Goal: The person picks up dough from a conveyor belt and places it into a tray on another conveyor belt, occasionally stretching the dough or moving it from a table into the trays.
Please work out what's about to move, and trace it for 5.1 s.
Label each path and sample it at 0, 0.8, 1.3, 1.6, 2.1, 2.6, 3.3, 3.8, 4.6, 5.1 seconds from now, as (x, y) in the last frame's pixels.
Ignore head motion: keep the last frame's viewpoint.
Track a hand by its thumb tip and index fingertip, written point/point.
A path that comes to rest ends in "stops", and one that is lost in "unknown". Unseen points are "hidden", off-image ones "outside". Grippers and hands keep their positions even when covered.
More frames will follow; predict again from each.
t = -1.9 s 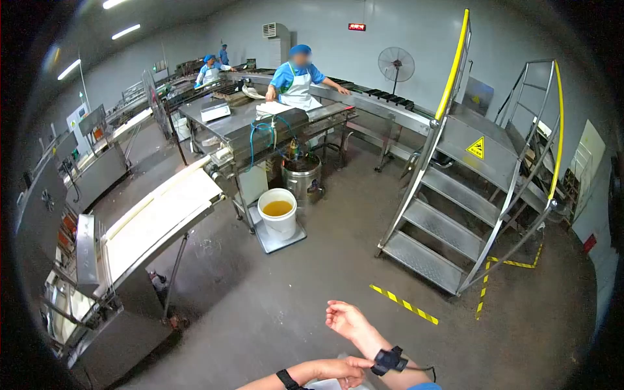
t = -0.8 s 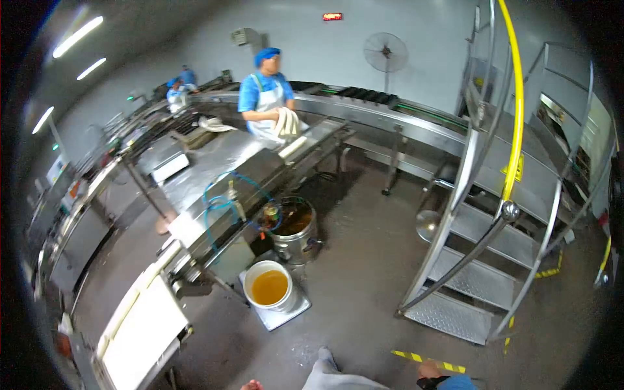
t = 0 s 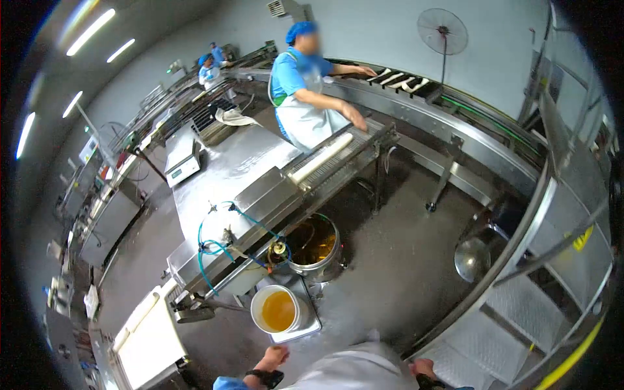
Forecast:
long white dough log: hidden (125, 319) (125, 319) (125, 319) (125, 319) (128, 294) (137, 254) (171, 180) stops
long white dough log: hidden hidden hidden (112, 337) (112, 337) (112, 337) (112, 337) (125, 323) (91, 295) (117, 267)
left hand: (287, 348)/(288, 349) (328, 267)/(328, 264) (279, 382)/(280, 381) outside outside unknown
right hand: (413, 368)/(416, 369) (443, 283)/(445, 287) (378, 265)/(376, 265) (296, 314)/(296, 315) (163, 324)/(162, 322) unknown

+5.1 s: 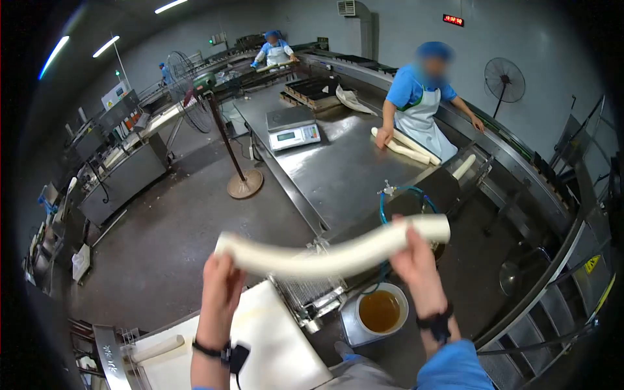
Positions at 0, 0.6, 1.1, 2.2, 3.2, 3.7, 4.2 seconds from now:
long white dough log: (330, 263) (397, 154) (397, 154) (397, 154) (397, 154) (397, 154) hidden
long white dough log: (158, 348) (158, 348) (160, 342) (297, 341) (386, 164) stops
long white dough log: hidden hidden (132, 360) (132, 360) (132, 360) (178, 354) (146, 388)
left hand: (225, 249)/(234, 236) (224, 329)/(210, 313) (207, 338)/(200, 324) (208, 318)/(206, 285) (215, 334)/(203, 317) (218, 344)/(210, 337) (148, 360)/(134, 345)
right hand: (411, 225)/(398, 214) (383, 265)/(377, 261) (349, 312)/(345, 310) (395, 283)/(379, 267) (357, 305)/(350, 302) (365, 318)/(360, 315) (302, 321)/(294, 325)

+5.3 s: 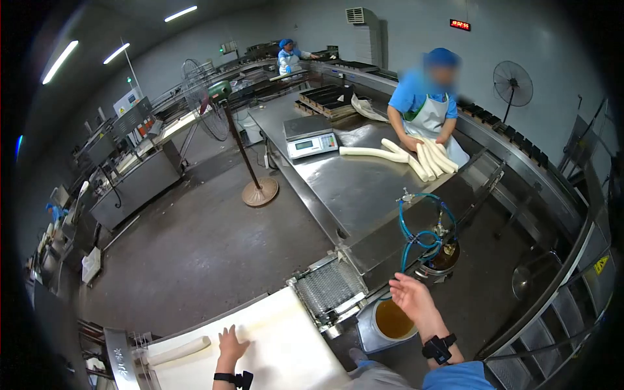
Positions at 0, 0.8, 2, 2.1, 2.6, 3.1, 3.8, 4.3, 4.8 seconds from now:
long white dough log: (179, 351) (199, 352) (379, 158) stops
long white dough log: hidden (171, 360) (171, 360) (171, 360) (171, 360) (187, 353) (233, 358) (346, 221) (379, 164)
left hand: (251, 342)/(234, 324) (230, 352)/(225, 347) (218, 241)/(224, 232) (224, 263)/(223, 254) (225, 353)/(213, 346) (229, 348)/(226, 339) (150, 383)/(158, 363) (232, 244)/(236, 228) (249, 343)/(240, 338)
right hand: (404, 281)/(398, 275) (392, 313)/(387, 310) (437, 206)/(424, 200) (431, 226)/(418, 221) (383, 310)/(376, 308) (372, 329)/(366, 326) (319, 341)/(308, 340) (439, 205)/(425, 204) (413, 264)/(404, 261)

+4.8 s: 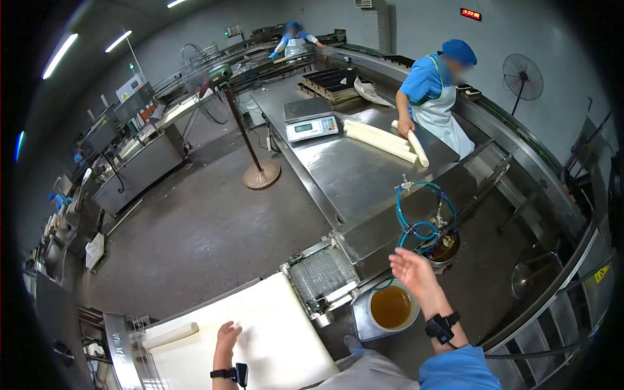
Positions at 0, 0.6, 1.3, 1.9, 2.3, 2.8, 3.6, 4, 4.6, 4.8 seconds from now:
long white dough log: (171, 335) (169, 337) (231, 342) (603, 256) (567, 189) (544, 161) (513, 143) (504, 142) (498, 148) (497, 150)
left hand: (240, 326)/(232, 321) (219, 326)/(210, 308) (175, 307)/(174, 304) (565, 255)/(542, 244) (536, 193)/(523, 191) (528, 170)/(517, 168) (515, 149)/(504, 153) (509, 145)/(499, 148) stops
right hand: (406, 254)/(397, 250) (361, 323)/(355, 321) (445, 325)/(439, 323) (576, 271)/(562, 253) (565, 217)/(560, 214) (549, 173)/(543, 174) (514, 136)/(509, 140) (506, 129)/(501, 134) stops

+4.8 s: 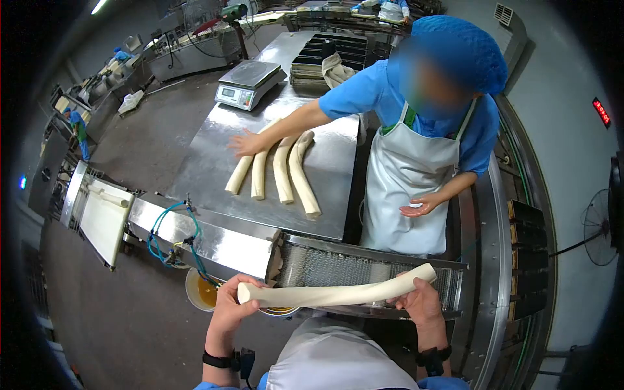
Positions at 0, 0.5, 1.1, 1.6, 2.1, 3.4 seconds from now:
long white dough log: (336, 295) (337, 293) (293, 240) (256, 205) (256, 205) hidden
left hand: (260, 304)/(259, 286) (263, 295)/(261, 278) (209, 221)/(209, 216) (288, 262)/(287, 253) (401, 294)/(401, 287) (370, 290)/(367, 282)
right hand: (418, 279)/(401, 276) (416, 277)/(399, 276) (370, 240)/(354, 239) (415, 296)/(404, 288) (466, 346)/(456, 342) (481, 312)/(471, 310)

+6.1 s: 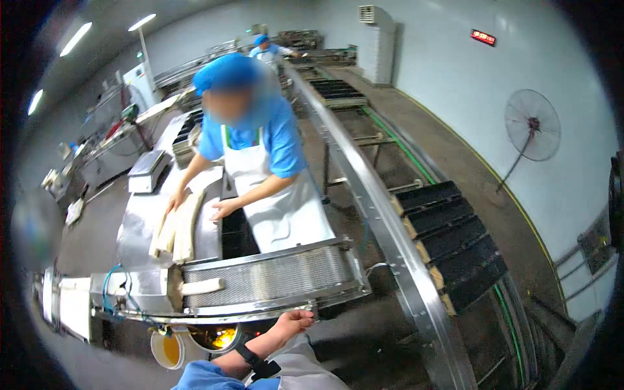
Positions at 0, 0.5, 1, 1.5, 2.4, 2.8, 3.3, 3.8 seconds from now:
long white dough log: (202, 287) (203, 277) (229, 284) (256, 286) (292, 270) (343, 243) (437, 185) (430, 180)
left hand: (303, 321)/(305, 316) (231, 278)/(228, 269) (206, 298)/(200, 288) (226, 303)/(220, 296) (259, 297)/(256, 295) (330, 267)/(332, 271) (285, 274)/(285, 269) (260, 304)/(259, 299)
right hand: (392, 383)/(389, 380) (327, 320)/(330, 317) (304, 293)/(306, 292) (342, 295)/(342, 295) (341, 280)/(337, 284) (356, 247)/(346, 248) (435, 198)/(447, 201) (401, 201)/(407, 194)

